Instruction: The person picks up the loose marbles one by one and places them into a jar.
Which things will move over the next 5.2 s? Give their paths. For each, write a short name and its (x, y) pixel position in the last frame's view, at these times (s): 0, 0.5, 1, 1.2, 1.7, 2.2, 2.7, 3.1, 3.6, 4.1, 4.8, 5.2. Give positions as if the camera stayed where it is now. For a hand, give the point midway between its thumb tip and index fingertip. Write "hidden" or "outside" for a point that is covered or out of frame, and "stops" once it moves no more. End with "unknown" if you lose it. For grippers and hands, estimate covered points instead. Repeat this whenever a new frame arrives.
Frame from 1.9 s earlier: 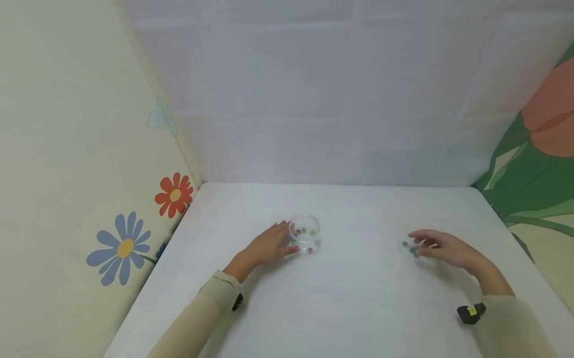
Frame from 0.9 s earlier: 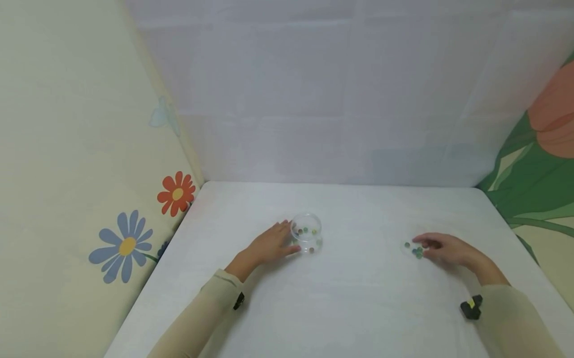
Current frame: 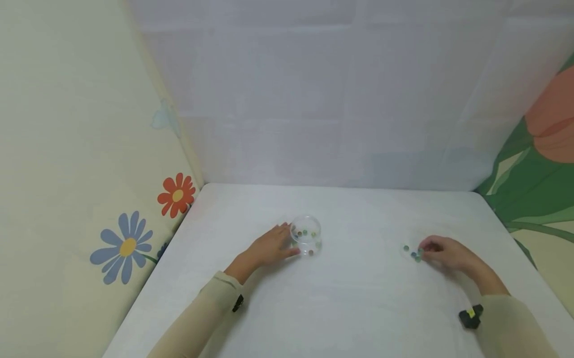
teal glass marble: (420, 252) (414, 244) (404, 242) (399, 240) (385, 239) (368, 237) (358, 235) (349, 234) (340, 232) (330, 230) (318, 226) (316, 225)
right hand: (411, 253) (402, 246) (393, 244) (388, 242) (374, 240) (358, 238) (347, 237) (339, 235) (330, 233) (319, 232) (308, 228) (307, 227)

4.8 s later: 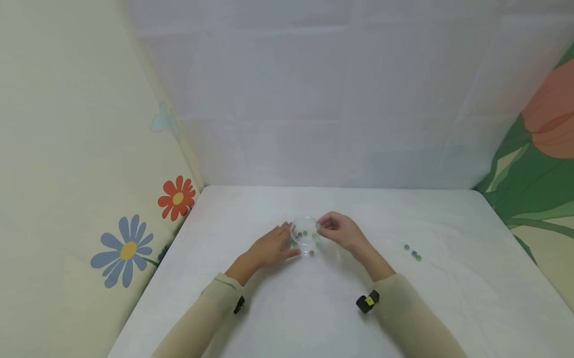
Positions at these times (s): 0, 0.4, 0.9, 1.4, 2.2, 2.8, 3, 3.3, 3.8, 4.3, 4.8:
right hand: (308, 228) (307, 227) (314, 227) (328, 228) (356, 234) (376, 241) (380, 243) (387, 245) (400, 245) (407, 248) (410, 254)

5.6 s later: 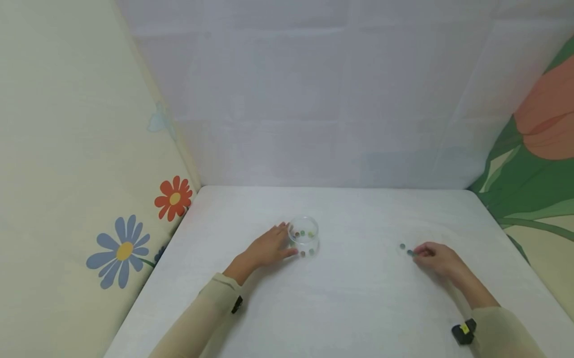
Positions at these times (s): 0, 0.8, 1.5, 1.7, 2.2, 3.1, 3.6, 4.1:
green glass marble: (414, 256) (406, 245) (387, 238) (381, 236) (367, 233) (346, 229) (335, 229) hidden
right hand: (406, 255) (395, 245) (376, 239) (370, 238) (357, 235) (335, 232) (324, 231) unknown

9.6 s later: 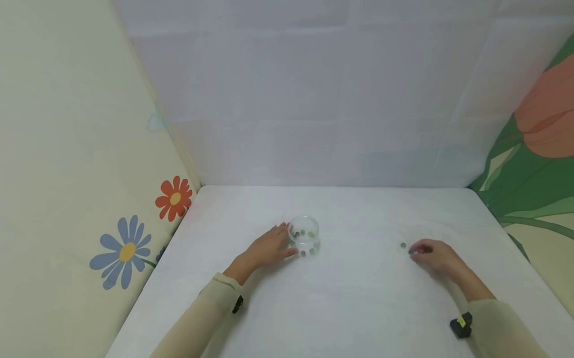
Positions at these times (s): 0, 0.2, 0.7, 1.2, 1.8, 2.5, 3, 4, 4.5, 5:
blue glass marble: (411, 252) (411, 250) (405, 248) (396, 248) (376, 244) (352, 238) (337, 238) (316, 229) hidden hidden
right hand: (403, 252) (404, 252) (396, 251) (386, 250) (366, 245) (342, 240) (327, 239) (305, 230) (307, 229) (348, 229)

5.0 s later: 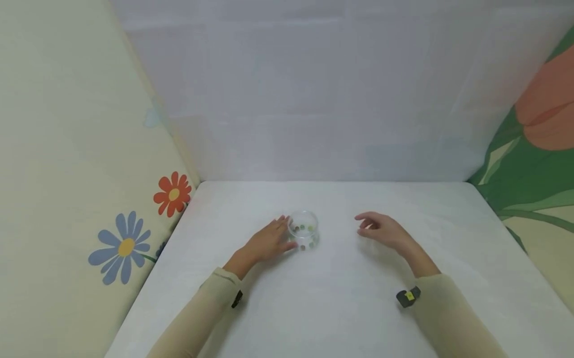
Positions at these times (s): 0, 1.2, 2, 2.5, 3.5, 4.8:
green glass marble: (401, 238) (401, 238) (401, 237) (399, 235) (376, 227) (340, 220)
right hand: (347, 224) (390, 237) (393, 241) (391, 238) (365, 229) (331, 223)

